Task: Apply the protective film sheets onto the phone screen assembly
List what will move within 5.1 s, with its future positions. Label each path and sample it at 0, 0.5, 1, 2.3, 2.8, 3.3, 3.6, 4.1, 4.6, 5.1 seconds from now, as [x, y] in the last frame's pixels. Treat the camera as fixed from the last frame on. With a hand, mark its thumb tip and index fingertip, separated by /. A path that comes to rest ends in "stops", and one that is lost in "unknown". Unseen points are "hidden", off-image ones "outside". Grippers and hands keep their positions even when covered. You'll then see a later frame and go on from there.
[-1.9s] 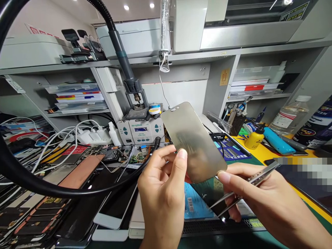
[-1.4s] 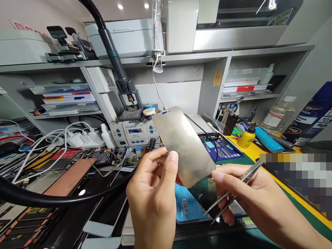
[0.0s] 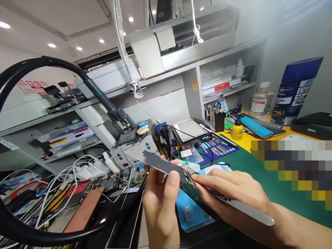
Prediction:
thin phone display panel: [162, 165] [163, 171] [165, 166] [165, 166] [161, 168] [162, 170] [163, 170] stops
metal tweezers: [233, 203] [230, 188] [223, 188] hidden [208, 151] [209, 173] [200, 175] [209, 162] stops
left hand: [171, 169]/[167, 160] [147, 169]/[172, 165] [147, 170]/[185, 169] [152, 165]/[176, 163] [148, 166]/[168, 158] [151, 167]/[173, 163] [151, 167]/[172, 164] [151, 167]/[171, 165] [150, 168]/[169, 165] [157, 170]/[172, 166]
right hand: [202, 188]/[192, 180] [199, 194]/[205, 212] [202, 175]/[200, 206] unknown

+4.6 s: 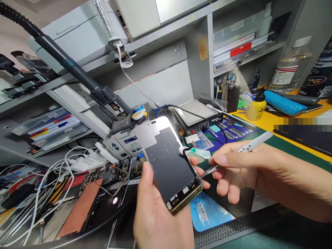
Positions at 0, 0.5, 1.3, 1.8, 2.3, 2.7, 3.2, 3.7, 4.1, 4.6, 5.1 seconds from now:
thin phone display panel: [168, 163] [170, 166] [173, 164] [174, 164] [181, 165] [191, 165] [183, 162] [184, 161] [186, 167] [184, 166] [181, 148]
metal tweezers: [238, 154] [242, 151] [235, 152] [237, 151] [256, 168] [258, 157] [256, 153] [257, 163] [256, 165] [254, 164] [257, 173]
left hand: [150, 162]/[176, 157] [159, 165]/[180, 158] [157, 156]/[188, 155] [156, 156]/[188, 153] [158, 164]/[192, 159] [173, 173]/[191, 161] [163, 160]/[195, 156] [178, 154]/[192, 156] [180, 150]/[182, 153] [178, 151]/[182, 154] [192, 151]/[182, 150]
right hand: [216, 157]/[211, 168] [219, 155]/[209, 173] [216, 153]/[205, 165] [213, 154]/[210, 170] [216, 141]/[247, 176] [224, 166]/[257, 186] [225, 169]/[250, 184] [209, 174]/[216, 187] [211, 178]/[216, 186] [212, 180]/[218, 189] [204, 195]/[206, 191]

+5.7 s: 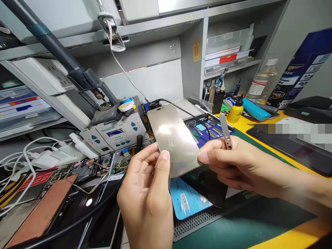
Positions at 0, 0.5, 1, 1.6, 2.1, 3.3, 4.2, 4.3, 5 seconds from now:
thin phone display panel: [174, 140] [173, 145] [180, 148] [187, 140] [186, 139] [168, 137] [163, 137] [162, 137] [158, 139]
metal tweezers: [228, 142] [229, 141] [249, 148] [277, 163] [320, 208] [281, 213] [267, 199] [265, 197] [256, 201]
left hand: [167, 149]/[157, 144] [171, 150]/[152, 146] [174, 148]/[170, 154] [184, 149]/[169, 144] [183, 155]/[164, 145] [183, 152]/[167, 138] [181, 152]/[161, 137] [183, 151]/[161, 138] [180, 152]/[158, 140]
right hand: [197, 157]/[217, 164] [201, 157]/[229, 162] [202, 166]/[205, 170] [213, 169]/[205, 179] [223, 183]/[220, 180] [212, 180]/[198, 175] [203, 178]/[190, 176] [203, 178]/[191, 176] [199, 177]/[183, 182]

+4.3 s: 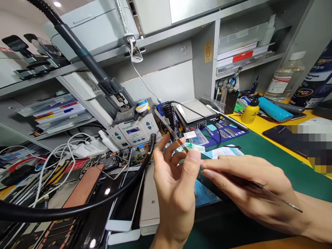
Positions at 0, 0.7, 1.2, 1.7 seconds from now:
metal tweezers: [265, 190] [253, 190] stops
right hand: [210, 172]/[198, 168] [206, 171]/[191, 172] [206, 171]/[193, 171] [208, 170]/[191, 174]

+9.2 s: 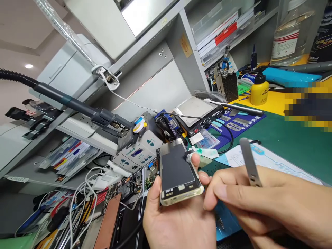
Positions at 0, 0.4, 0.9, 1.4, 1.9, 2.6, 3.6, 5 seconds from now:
thin phone display panel: [179, 172] [180, 169] [181, 168] [182, 157] [180, 163] [186, 176] [178, 182] [171, 178]
metal tweezers: [253, 174] [253, 176] [255, 176] [261, 179] [301, 189] [308, 203] hidden hidden
left hand: [162, 174]/[181, 158] [160, 175]/[188, 157] [162, 174]/[192, 157] [169, 172]/[188, 163] [187, 176]/[184, 173] [191, 182]/[186, 178] [190, 196]/[193, 200] [188, 199]/[186, 202]
right hand: [205, 181]/[208, 212] [205, 208]/[219, 222] [206, 209]/[226, 222] [206, 196]/[234, 222] [214, 197]/[199, 197] [219, 207]/[202, 224] [230, 233]/outside [231, 237]/[215, 236]

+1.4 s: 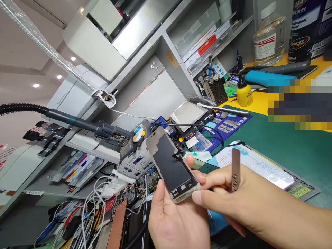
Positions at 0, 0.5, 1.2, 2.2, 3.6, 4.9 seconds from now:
thin phone display panel: [172, 164] [169, 170] [174, 180] [165, 187] [160, 184] [153, 185]
metal tweezers: [236, 178] [252, 187] [262, 197] outside outside hidden
left hand: [162, 177]/[176, 169] [177, 180]/[174, 178] [178, 185]/[174, 182] [174, 197]/[174, 201] [172, 200]/[168, 202] [167, 207]/[164, 215]
right hand: [191, 196]/[214, 217] [189, 197]/[181, 198] [200, 205]/[184, 220] [206, 225]/[187, 239] [206, 228]/[193, 228] [202, 234]/[193, 239]

